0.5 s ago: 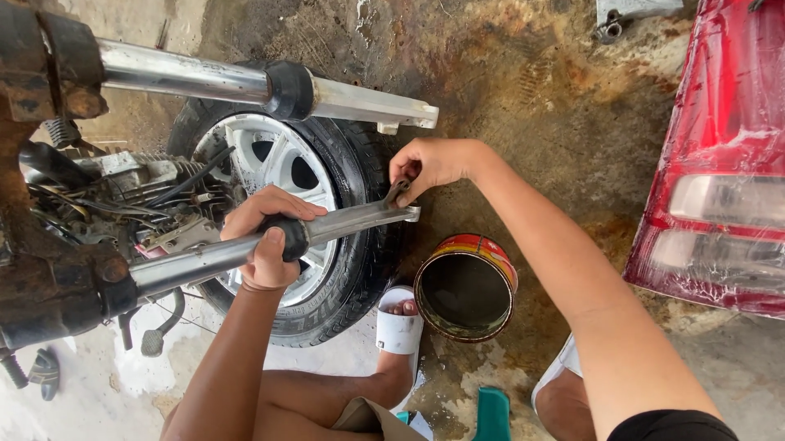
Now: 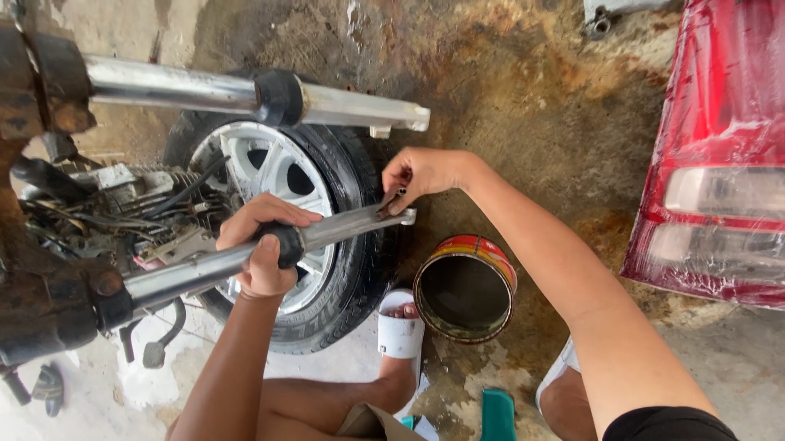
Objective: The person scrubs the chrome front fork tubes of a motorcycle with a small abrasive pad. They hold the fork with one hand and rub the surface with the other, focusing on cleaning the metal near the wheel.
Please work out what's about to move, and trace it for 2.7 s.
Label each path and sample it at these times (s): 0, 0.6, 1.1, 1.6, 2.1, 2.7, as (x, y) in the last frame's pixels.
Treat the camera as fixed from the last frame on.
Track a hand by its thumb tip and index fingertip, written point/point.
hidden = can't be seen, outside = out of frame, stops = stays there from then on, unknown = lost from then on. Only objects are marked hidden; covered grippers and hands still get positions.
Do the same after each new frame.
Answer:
small dark abrasive pad: (394, 197) (367, 202) (389, 200) (395, 198) (401, 194) (387, 200)
right hand: (392, 219)/(387, 202) (370, 226)/(365, 209) (383, 217)/(378, 208) (389, 215)/(397, 202) (394, 211)/(405, 198) (382, 220)/(396, 206)

